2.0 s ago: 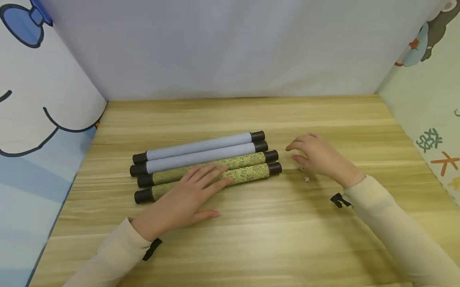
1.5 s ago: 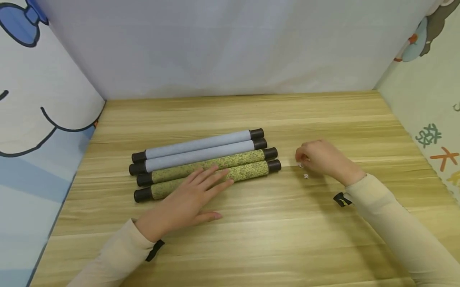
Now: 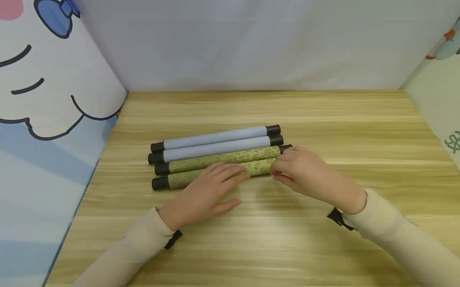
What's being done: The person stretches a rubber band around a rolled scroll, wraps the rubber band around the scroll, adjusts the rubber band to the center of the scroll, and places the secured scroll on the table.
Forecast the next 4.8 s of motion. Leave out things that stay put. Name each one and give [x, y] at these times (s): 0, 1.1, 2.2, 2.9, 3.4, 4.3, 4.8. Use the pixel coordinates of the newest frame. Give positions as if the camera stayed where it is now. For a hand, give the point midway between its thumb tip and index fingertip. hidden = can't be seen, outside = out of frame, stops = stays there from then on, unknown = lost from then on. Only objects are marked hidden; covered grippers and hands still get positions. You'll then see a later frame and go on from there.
white rubber band: [273, 177] [252, 175] [251, 185] [252, 197] [244, 211] [252, 199] [234, 238]
left hand: [243, 185] [228, 176] [240, 192] [236, 204] [230, 194] [235, 212] [234, 195]
right hand: [268, 175] [269, 174] [257, 174] [259, 195] [253, 219] [247, 201] [240, 244]

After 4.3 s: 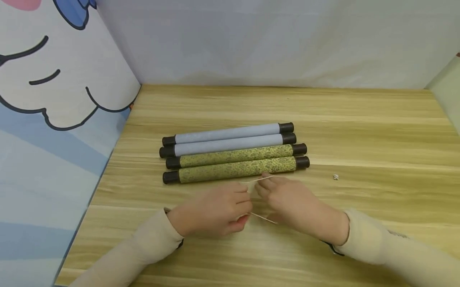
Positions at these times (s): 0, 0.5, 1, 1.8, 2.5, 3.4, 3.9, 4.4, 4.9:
white rubber band: [262, 199] [243, 237] [265, 219] [266, 206] [268, 206] [271, 208] stops
left hand: [244, 211] [244, 194] [241, 202] [239, 205] [237, 199] [239, 166] [237, 164] [235, 164] [235, 168]
right hand: [256, 200] [248, 243] [261, 214] [259, 209] [262, 210] [270, 214] [272, 215] stops

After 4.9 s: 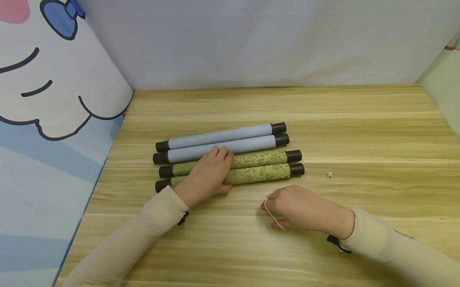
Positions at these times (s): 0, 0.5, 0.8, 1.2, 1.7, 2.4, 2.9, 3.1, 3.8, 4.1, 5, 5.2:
green patterned scroll: [231, 171] [231, 171] [231, 171] [231, 170] [230, 171] [228, 172] [220, 176] [218, 179] [215, 180] [214, 179] [220, 180] [220, 182]
white rubber band: [268, 209] [268, 209] [268, 209] [268, 209] [270, 209] [272, 206] [276, 203] [276, 203] [280, 190] [289, 179] [302, 172] [302, 175]
left hand: [229, 171] [231, 170] [232, 170] [230, 171] [228, 173] [228, 173] [222, 175] [220, 178] [216, 179] [216, 177] [216, 179] [217, 182]
right hand: [269, 215] [266, 216] [266, 216] [265, 215] [266, 215] [268, 212] [269, 208] [269, 208] [266, 195] [265, 182] [268, 173] [266, 177]

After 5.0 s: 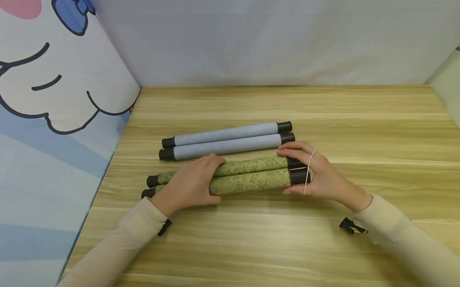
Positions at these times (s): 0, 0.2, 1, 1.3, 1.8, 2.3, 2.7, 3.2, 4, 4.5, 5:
green patterned scroll: [226, 178] [226, 179] [223, 185] [222, 185] [220, 185] [219, 184] [220, 184] [220, 183] [227, 195] [225, 192] [223, 188]
white rubber band: [308, 171] [308, 174] [301, 182] [291, 190] [286, 188] [287, 187] [288, 189] [288, 188] [297, 192] [296, 192] [293, 178]
left hand: [221, 177] [222, 179] [223, 184] [222, 183] [221, 183] [221, 183] [221, 183] [220, 183] [224, 192] [224, 191] [223, 188]
right hand: [274, 172] [272, 175] [275, 177] [278, 175] [278, 173] [278, 170] [279, 175] [279, 184] [292, 162] [299, 166] [280, 157]

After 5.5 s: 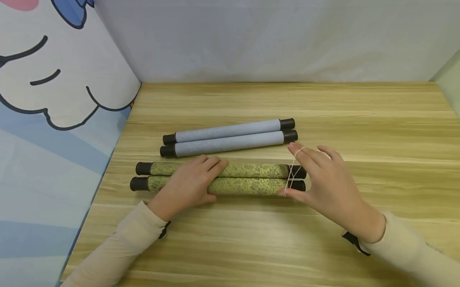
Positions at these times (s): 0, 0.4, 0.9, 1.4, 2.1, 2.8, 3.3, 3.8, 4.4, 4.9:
green patterned scroll: [219, 178] [215, 173] [215, 167] [220, 176] [223, 186] [217, 186] [218, 187] [218, 187] [220, 194] [229, 200]
white rubber band: [292, 171] [292, 174] [293, 172] [299, 177] [300, 187] [292, 198] [292, 197] [292, 197] [294, 203] [295, 208]
left hand: [221, 179] [219, 173] [215, 168] [218, 176] [218, 184] [217, 186] [217, 186] [217, 186] [219, 192] [223, 197]
right hand: [277, 169] [284, 178] [289, 175] [288, 170] [286, 175] [302, 162] [302, 165] [286, 193] [283, 176] [276, 177]

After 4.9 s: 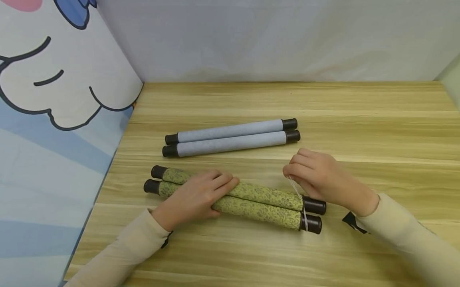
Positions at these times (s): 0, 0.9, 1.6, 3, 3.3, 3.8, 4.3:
green patterned scroll: [234, 199] [236, 201] [228, 194] [219, 187] stops
white rubber band: [303, 203] [302, 210] [300, 211] [292, 197] [302, 197] [299, 192] [283, 198]
left hand: [228, 195] [228, 197] [226, 192] [218, 185] [219, 188] stops
right hand: [281, 172] [279, 176] [289, 165] [287, 185] [293, 167] [279, 165] [269, 185]

